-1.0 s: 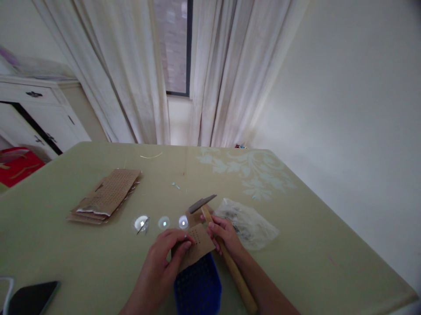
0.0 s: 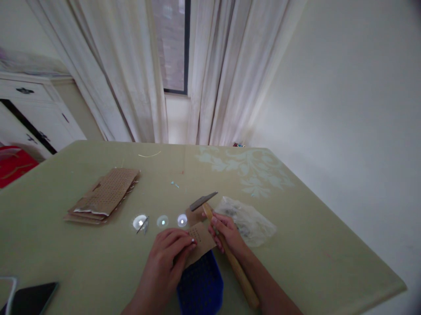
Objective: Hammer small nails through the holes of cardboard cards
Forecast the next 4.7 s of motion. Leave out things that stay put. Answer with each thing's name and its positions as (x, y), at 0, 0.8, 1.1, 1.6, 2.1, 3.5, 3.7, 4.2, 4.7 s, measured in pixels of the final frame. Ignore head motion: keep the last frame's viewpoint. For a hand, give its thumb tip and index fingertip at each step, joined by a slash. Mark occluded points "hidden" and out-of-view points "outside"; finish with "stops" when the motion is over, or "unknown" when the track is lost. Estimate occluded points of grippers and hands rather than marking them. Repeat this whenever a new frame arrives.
wooden-handled hammer: (222, 242) (235, 263) (233, 266) (221, 275) (222, 271) (221, 245) stops
perforated cardboard card: (197, 242) (198, 244) (198, 243) (196, 247) (196, 245) (194, 255) stops
small steel nail: hidden hidden hidden hidden hidden (145, 220) (171, 228) (196, 249) (197, 251)
left hand: (191, 243)/(196, 244) (191, 244)/(200, 244) (193, 246)/(201, 247) (199, 254)/(201, 235) (198, 252)/(199, 231) (145, 223)/(146, 224) (168, 228)/(171, 226) (194, 249)/(197, 252) (195, 250)/(198, 255)
right hand: (211, 217)/(204, 221) (225, 271)/(210, 249) (223, 274)/(209, 249) (219, 284)/(205, 251) (215, 280)/(202, 251) (210, 220)/(202, 220) stops

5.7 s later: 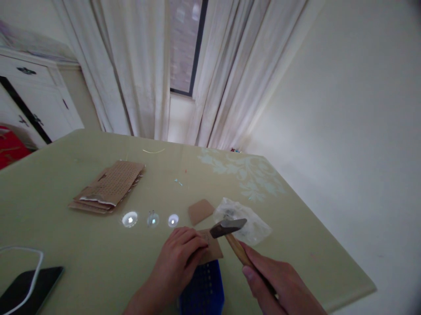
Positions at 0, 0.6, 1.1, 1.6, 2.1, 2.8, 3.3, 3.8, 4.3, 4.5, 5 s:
wooden-handled hammer: (247, 262) (239, 270) (229, 275) (237, 248) (230, 240) (227, 241) (227, 240) (226, 241) (245, 251) (250, 265) (241, 269)
small steel nail: hidden hidden hidden hidden (148, 216) (179, 220) (201, 239) (203, 242) (208, 243) stops
left hand: (205, 246)/(209, 250) (203, 248)/(208, 254) (204, 258)/(210, 233) (205, 255)/(209, 230) (150, 217)/(145, 220) (179, 219)/(180, 222) (201, 241)/(201, 243) (203, 243)/(205, 246) (204, 244)/(210, 247) stops
right hand: (239, 272)/(224, 245) (236, 279)/(222, 249) (229, 284)/(215, 254) (230, 242)/(224, 252) (220, 215)/(210, 215) (218, 214)/(208, 212) (218, 214)/(208, 212) (217, 214)/(207, 212) (235, 247)/(236, 264) (243, 270)/(228, 257) (237, 273)/(223, 252)

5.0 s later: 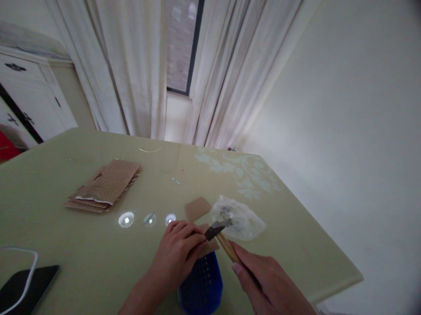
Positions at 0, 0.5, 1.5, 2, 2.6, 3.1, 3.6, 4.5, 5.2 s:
wooden-handled hammer: (237, 261) (241, 265) (237, 239) (227, 239) (224, 238) (224, 239) (224, 239) (240, 263) (240, 264)
small steel nail: (149, 219) (149, 219) (149, 219) (152, 216) (202, 233) (203, 236) (204, 236) (206, 239) (208, 240)
left hand: (203, 240)/(207, 245) (205, 247)/(209, 236) (197, 233)/(194, 211) (149, 216)/(148, 222) (204, 235)/(204, 238) (203, 236)/(206, 238) (204, 235)/(206, 239) (205, 238)/(211, 244) (207, 242)/(212, 244)
right hand: (233, 265)/(219, 246) (234, 270)/(221, 242) (227, 220)/(219, 224) (219, 215)/(209, 214) (218, 215)/(207, 213) (218, 216)/(207, 214) (218, 216)/(207, 213) (240, 270)/(223, 247) (238, 271)/(224, 251)

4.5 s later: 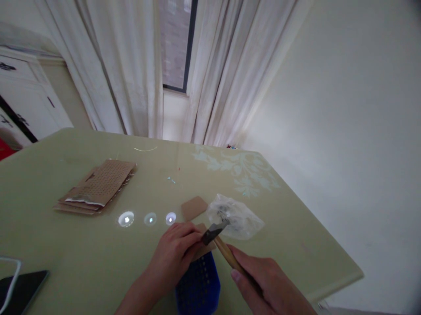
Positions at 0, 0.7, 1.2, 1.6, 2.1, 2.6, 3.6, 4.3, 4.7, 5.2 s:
wooden-handled hammer: (236, 265) (235, 266) (230, 265) (232, 241) (213, 228) (211, 229) stops
perforated cardboard card: (200, 242) (201, 242) (199, 241) (196, 242) (190, 238) (186, 232) (182, 236) (186, 252) (185, 252) (186, 243)
left hand: (200, 239)/(206, 245) (202, 244)/(207, 245) (200, 251)/(207, 225) (192, 232)/(192, 214) (191, 242)/(191, 233) (181, 239)/(182, 226) (170, 239)/(177, 230) (170, 250)/(178, 245) (169, 250)/(177, 249) (163, 247)/(170, 232)
right hand: (233, 274)/(216, 250) (232, 274)/(218, 254) (225, 272)/(211, 248) (224, 229)/(216, 214) (207, 217)/(203, 204) (206, 222)/(202, 208) (184, 223)/(189, 222) (181, 247)/(181, 244) (178, 248)/(180, 245) (181, 230)/(187, 240)

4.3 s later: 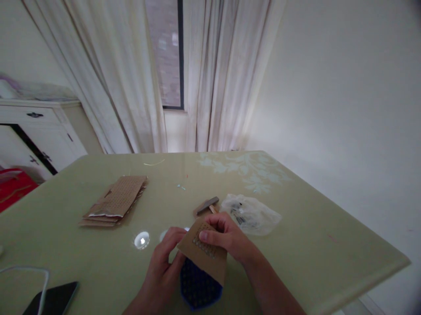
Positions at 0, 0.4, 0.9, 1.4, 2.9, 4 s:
perforated cardboard card: (205, 249) (203, 251) (203, 241) (199, 247) (197, 255) (200, 231)
left hand: (189, 245)/(195, 242) (188, 244)/(195, 244) (182, 243)/(186, 228) (184, 289)/(181, 284) (190, 249)/(194, 257) unknown
right hand: (198, 237)/(199, 239) (195, 239)/(198, 241) (196, 225)/(204, 236) (192, 232)/(202, 242) (192, 240)/(197, 247) (200, 221)/(200, 226)

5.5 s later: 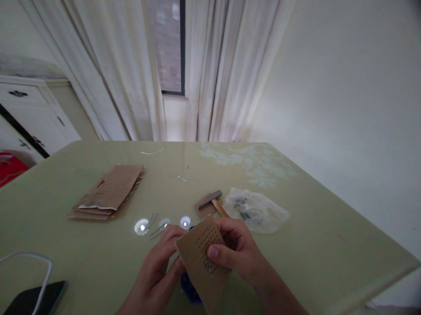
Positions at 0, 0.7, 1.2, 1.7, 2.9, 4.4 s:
perforated cardboard card: (205, 260) (203, 243) (188, 265) (210, 235) (211, 221) (205, 260)
left hand: (187, 256)/(201, 246) (176, 253)/(177, 241) unknown
right hand: (208, 253)/(197, 241) (204, 233)/(197, 231) (191, 264)/(188, 257) (214, 225)/(208, 226) (214, 210)/(210, 211) (213, 261)/(201, 241)

